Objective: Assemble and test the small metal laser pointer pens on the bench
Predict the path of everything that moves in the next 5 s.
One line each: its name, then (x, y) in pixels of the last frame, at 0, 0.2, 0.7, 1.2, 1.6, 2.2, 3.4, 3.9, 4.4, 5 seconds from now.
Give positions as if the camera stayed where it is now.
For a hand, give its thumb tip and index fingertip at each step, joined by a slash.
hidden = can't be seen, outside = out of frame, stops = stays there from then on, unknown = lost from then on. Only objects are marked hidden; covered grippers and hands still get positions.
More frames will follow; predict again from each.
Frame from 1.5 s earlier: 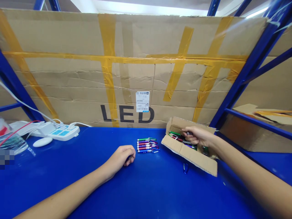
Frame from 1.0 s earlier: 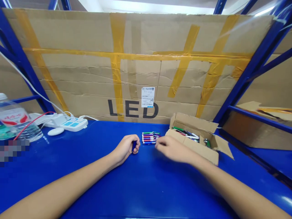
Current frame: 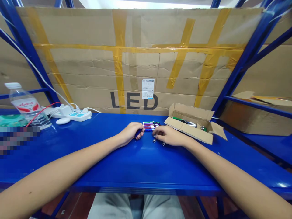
blue laser pointer pen: hidden hidden hidden hidden (149, 134) (151, 131) (150, 129) (149, 126) (148, 124) (147, 131)
small metal end cap: (154, 136) (154, 136) (154, 128) (153, 130) (154, 130) (154, 131) (154, 128) (155, 126) (156, 127) hidden
left hand: (144, 128)/(144, 131) (144, 128)/(144, 131) (155, 132)/(153, 131) (156, 129)/(151, 129) (155, 130)/(154, 134) (153, 132)/(154, 134) (154, 130)/(155, 129) (148, 127)/(149, 122) (149, 125)/(147, 119) (153, 133)/(154, 129)
right hand: (156, 137)/(153, 136) (157, 137)/(153, 137) (154, 129)/(159, 126) (154, 131)/(153, 132) (157, 129)/(156, 130) (153, 130)/(155, 132) (153, 127)/(155, 128) (155, 126)/(157, 129) (155, 127)/(159, 129) (153, 129)/(154, 131)

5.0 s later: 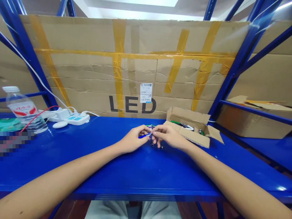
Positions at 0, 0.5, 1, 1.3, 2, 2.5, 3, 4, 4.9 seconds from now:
small open cardboard box: (189, 128) (189, 128) (189, 128) (189, 128) (189, 127) (210, 129) stops
blue carabiner clip: hidden hidden (183, 146) (183, 146) (183, 146) (183, 146) (173, 141) (148, 130) (149, 133)
left hand: (151, 137)/(152, 133) (148, 130)/(147, 134) (147, 130)/(146, 133) (146, 129)/(144, 133) (146, 131)/(144, 135) (141, 128)/(140, 132) (142, 132)/(144, 131) (148, 133)/(147, 134) (148, 135)/(147, 133)
right hand: (152, 133)/(152, 135) (157, 153)/(153, 141) (149, 146)/(151, 147) (162, 132)/(165, 136) (186, 133)/(188, 132) (200, 132)/(203, 132) (179, 143)/(182, 143) (148, 131)/(150, 131) (149, 134)/(151, 137)

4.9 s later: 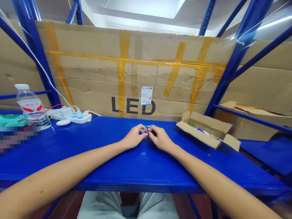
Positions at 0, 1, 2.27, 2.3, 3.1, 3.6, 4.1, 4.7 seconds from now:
blue laser pointer pen: (145, 132) (144, 133) (162, 124) stops
left hand: (148, 134)/(146, 132) (144, 134)/(143, 132) (134, 111)/(149, 117) (134, 111)/(148, 117) (134, 110)/(148, 118) (134, 110)/(149, 119) stops
right hand: (149, 132)/(151, 135) (152, 131)/(151, 133) (164, 124)/(159, 128) (165, 124)/(159, 128) (169, 123)/(165, 128) stops

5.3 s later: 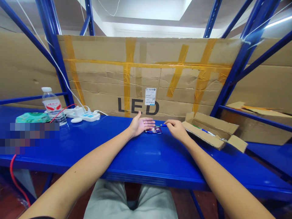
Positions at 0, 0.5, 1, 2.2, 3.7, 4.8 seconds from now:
blue laser pointer pen: (164, 125) (165, 124) (163, 126) (163, 126) (155, 122) (150, 125)
left hand: (139, 111)/(153, 119) (139, 111)/(153, 119) (139, 111)/(153, 119) (139, 111)/(153, 119) (150, 123)/(151, 122) (146, 122)/(147, 124)
right hand: (168, 123)/(164, 127) (167, 122)/(166, 127) (166, 125)/(164, 130) (166, 124)/(165, 128) (161, 125)/(160, 123) (157, 123)/(154, 124)

